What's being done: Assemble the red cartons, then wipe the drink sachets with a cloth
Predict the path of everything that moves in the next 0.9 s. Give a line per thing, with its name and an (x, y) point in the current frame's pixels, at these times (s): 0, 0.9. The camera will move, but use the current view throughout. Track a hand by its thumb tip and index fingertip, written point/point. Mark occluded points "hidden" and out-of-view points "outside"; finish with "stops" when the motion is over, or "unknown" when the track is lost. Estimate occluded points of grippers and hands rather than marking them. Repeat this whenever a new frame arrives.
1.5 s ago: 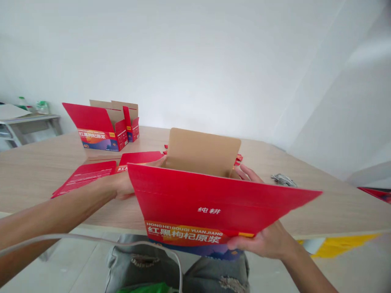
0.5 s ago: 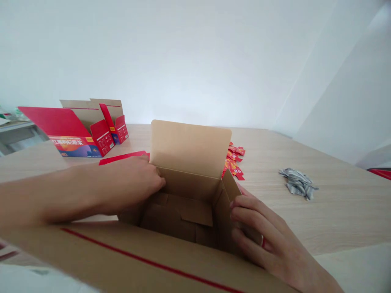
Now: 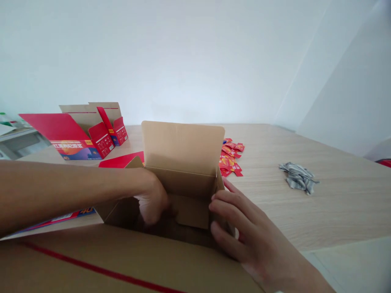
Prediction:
right hand: (219, 229)/(212, 235) (219, 250)/(230, 194)

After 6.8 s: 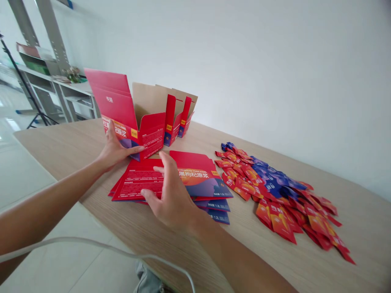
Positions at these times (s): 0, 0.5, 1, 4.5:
red carton: (180, 177) (180, 177) (180, 177) (329, 290)
right hand: (143, 190)/(159, 151) (243, 234)/(256, 203) (239, 215)/(245, 191) outside

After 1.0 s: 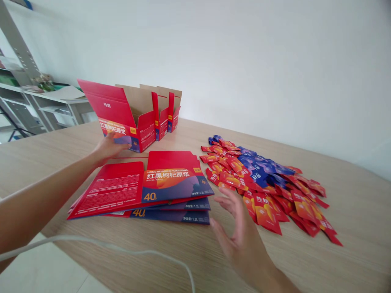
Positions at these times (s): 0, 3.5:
red carton: (147, 182) outside
left hand: (135, 146)/(121, 135) (275, 271)/(249, 254)

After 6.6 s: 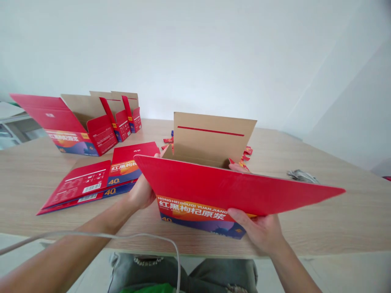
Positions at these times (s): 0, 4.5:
red carton: (205, 191) (155, 117)
red carton: (104, 177) (120, 182)
left hand: (170, 157)/(188, 168) (106, 169)/(101, 161)

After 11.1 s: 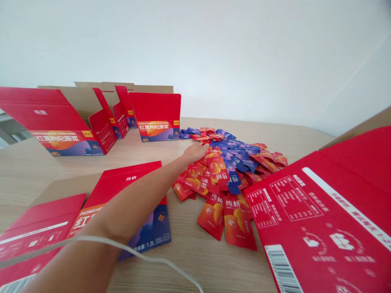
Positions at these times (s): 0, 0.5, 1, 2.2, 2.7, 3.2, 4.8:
red carton: hidden hidden hidden (148, 136) (139, 131) (137, 129) (133, 126)
pile of red and blue drink sachets: hidden (224, 168) (240, 168) (240, 168) (240, 168) (229, 153) (207, 163)

